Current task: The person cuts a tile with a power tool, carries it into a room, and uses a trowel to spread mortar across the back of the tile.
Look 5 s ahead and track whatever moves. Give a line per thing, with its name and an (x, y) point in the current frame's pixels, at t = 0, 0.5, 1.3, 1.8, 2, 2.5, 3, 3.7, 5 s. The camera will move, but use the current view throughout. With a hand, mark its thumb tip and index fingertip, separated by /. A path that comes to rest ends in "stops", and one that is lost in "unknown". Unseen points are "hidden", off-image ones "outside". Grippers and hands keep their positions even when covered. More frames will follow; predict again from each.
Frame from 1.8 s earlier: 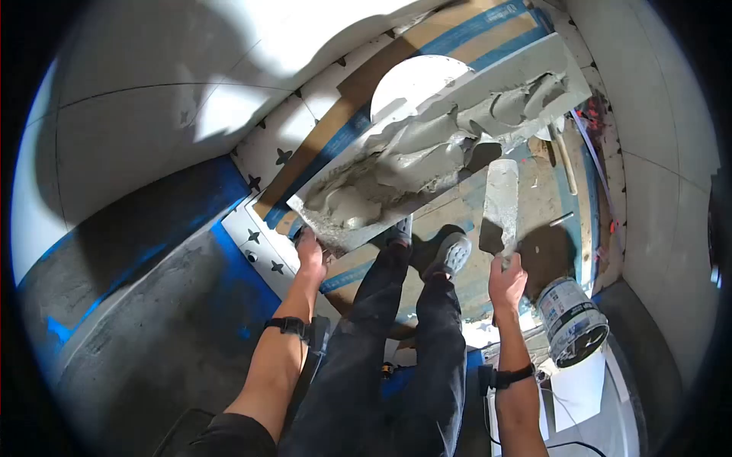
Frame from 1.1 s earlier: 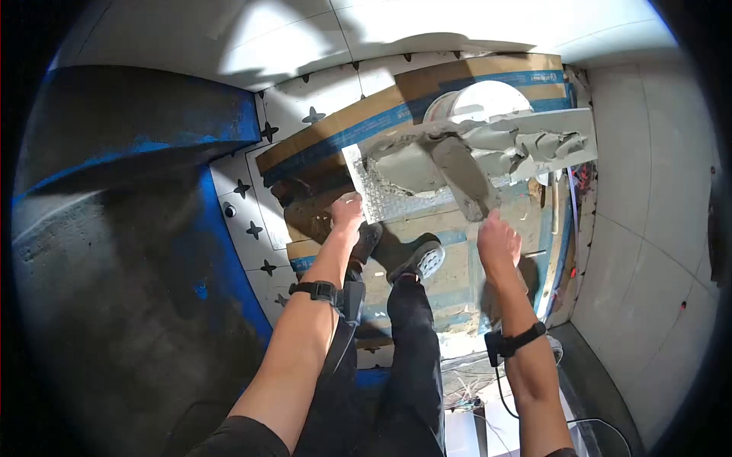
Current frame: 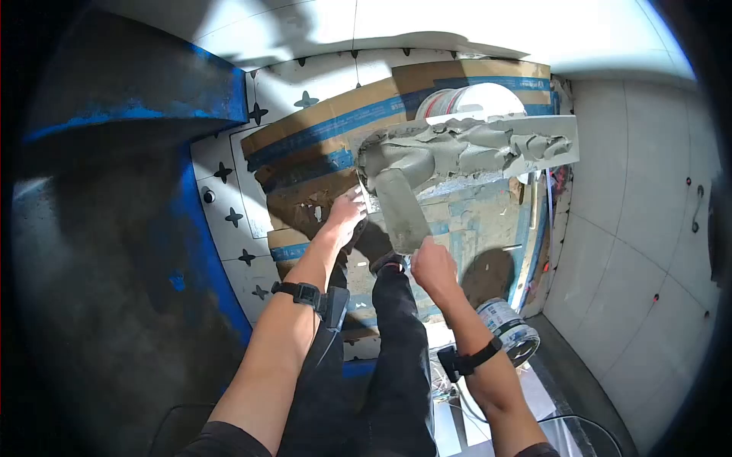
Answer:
flat steel trowel with wooden handle: (404, 217) (463, 201) (388, 201) (474, 213) (468, 183) (450, 183) (530, 191) (534, 177) (466, 177)
left hand: (360, 196)/(366, 187) (360, 198)/(364, 188) (361, 205)/(367, 193) (372, 209)/(375, 194) (372, 212)/(375, 195) (360, 200)/(365, 194) stops
right hand: (423, 252)/(429, 251) (466, 235)/(472, 236) (396, 242)/(402, 247) (455, 239)/(456, 245) (455, 216)/(455, 223) (452, 225)/(458, 228) (516, 213)/(514, 219) (529, 204)/(532, 210) (475, 215)/(475, 222)

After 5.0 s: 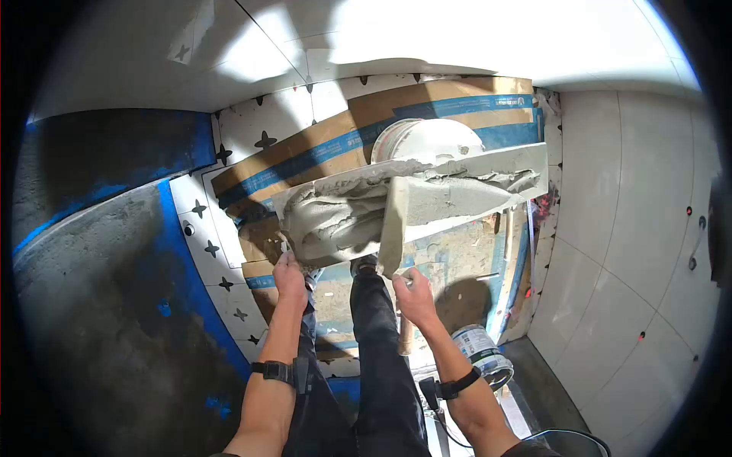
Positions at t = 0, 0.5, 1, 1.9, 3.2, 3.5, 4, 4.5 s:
flat steel trowel with wooden handle: (395, 234) (441, 211) (440, 224) (432, 203) (313, 236) (303, 187) (440, 178) (400, 177)
right hand: (399, 276)/(403, 281) (458, 255)/(465, 253) (445, 268)/(455, 271) (448, 242)/(452, 231) (351, 249)/(360, 238) (332, 219)/(341, 210) (454, 216)/(464, 211) (416, 216)/(424, 211)

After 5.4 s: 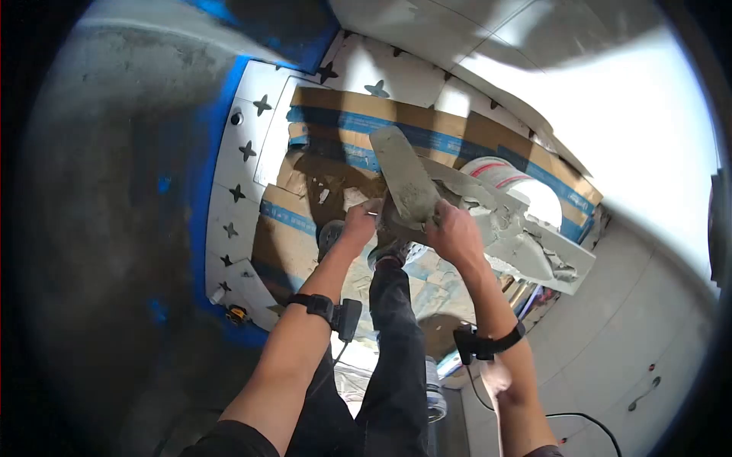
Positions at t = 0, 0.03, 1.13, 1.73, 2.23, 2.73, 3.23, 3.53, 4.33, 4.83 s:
flat steel trowel with wooden handle: (407, 182) (404, 181) (346, 200) (342, 221) (388, 189) (439, 182) (427, 235) (379, 254) (404, 210) (437, 241)
left hand: (371, 220)/(384, 206) (370, 219)/(381, 206) (355, 231)/(372, 224) (349, 230)/(363, 217) (353, 231)/(373, 223) (354, 226)/(374, 221) (358, 191)/(376, 200) (358, 186)/(379, 202) (334, 209)/(341, 207) (397, 147)/(412, 145)
right hand: (432, 222)/(441, 215) (432, 225)/(442, 217) (377, 220)/(385, 219) (378, 247)/(385, 239) (416, 220)/(421, 223) (458, 219)/(460, 221) (414, 271)/(419, 276) (377, 285)/(383, 289) (402, 267)/(411, 265) (421, 284)/(432, 285)

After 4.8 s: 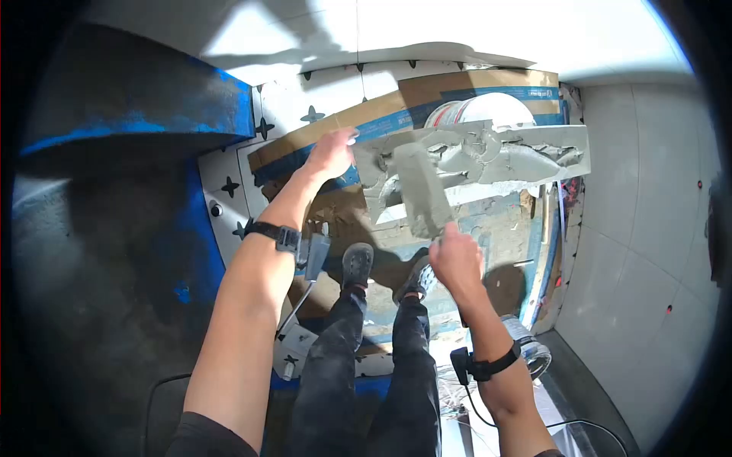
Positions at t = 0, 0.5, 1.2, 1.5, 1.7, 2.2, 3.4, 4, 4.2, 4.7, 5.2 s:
flat steel trowel with wooden handle: (424, 197) (493, 180) (450, 206) (509, 173) (507, 177) (561, 174) (596, 186) (544, 182) (536, 194) (542, 245) (538, 390)
left hand: (344, 144)/(355, 135) (290, 294)/(290, 292) (268, 374)/(263, 378) (270, 376)/(263, 378) (275, 377)/(268, 378) (266, 389)/(261, 387) (322, 426)/(321, 426) (312, 421)/(312, 421) (308, 416)/(308, 416) (303, 407)/(299, 403) (345, 401)/(337, 388)
right hand: (435, 243)/(447, 237) (495, 220)/(501, 218) (462, 245)/(468, 241) (524, 213)/(522, 212) (523, 215)/(524, 210) (568, 206)/(568, 202) (595, 218)/(594, 214) (546, 215)/(545, 211) (547, 231)/(547, 225) (534, 285)/(531, 284) (525, 408)/(524, 409)

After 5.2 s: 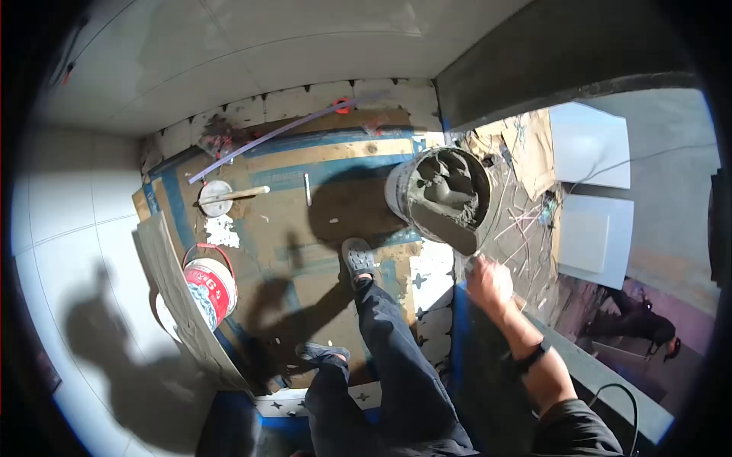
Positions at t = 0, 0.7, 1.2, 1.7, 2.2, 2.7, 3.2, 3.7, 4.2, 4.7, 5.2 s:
flat steel trowel with wooden handle: (448, 231) (443, 211) (428, 210) (210, 364) (189, 377) (224, 395) (222, 388) (208, 384) (207, 354) (183, 339) (183, 295)
left hand: (313, 455)/(309, 451) (302, 452)/(300, 448) (317, 440)/(321, 442) (318, 435)/(325, 433) (239, 395)/(244, 386) (232, 394)/(239, 381) (233, 400)/(237, 386) (251, 396)/(254, 392) (310, 429)/(316, 433) (323, 441)/(329, 444) (314, 437)/(320, 440)
right hand: (467, 272)/(474, 266) (449, 232)/(454, 233) (457, 248)/(465, 248) (232, 363)/(228, 357) (204, 385)/(200, 379) (233, 402)/(235, 395) (234, 395)/(233, 391) (217, 386)/(217, 382) (220, 354)/(218, 349) (191, 338)/(193, 334) (194, 290)/(192, 287)

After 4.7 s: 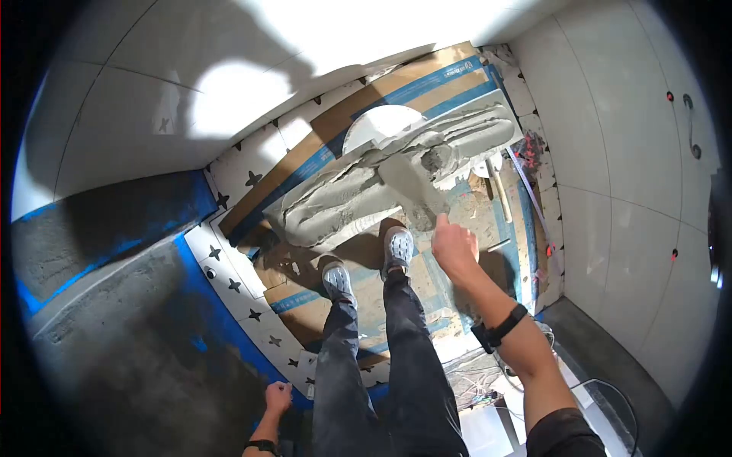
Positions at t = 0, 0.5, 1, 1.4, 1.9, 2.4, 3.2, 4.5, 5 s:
flat steel trowel with wooden handle: (415, 195) (467, 187) (481, 163) (512, 150) (520, 135) (504, 170) (488, 151) (317, 251) (380, 209)
left hand: (289, 385)/(290, 391) (303, 382)/(303, 388) (302, 382)/(302, 387) (308, 382)/(308, 388) (312, 381)/(310, 386) (312, 383)/(312, 388) (293, 399)/(295, 403) (277, 404)/(280, 406) (273, 404)/(275, 406)
right hand: (450, 229)/(452, 228) (498, 222)/(498, 218) (508, 199)/(510, 194) (526, 182)/(529, 178) (542, 171)/(541, 169) (528, 200)/(530, 195) (516, 185)/(516, 181) (344, 276)/(352, 274) (380, 241)/(386, 245)

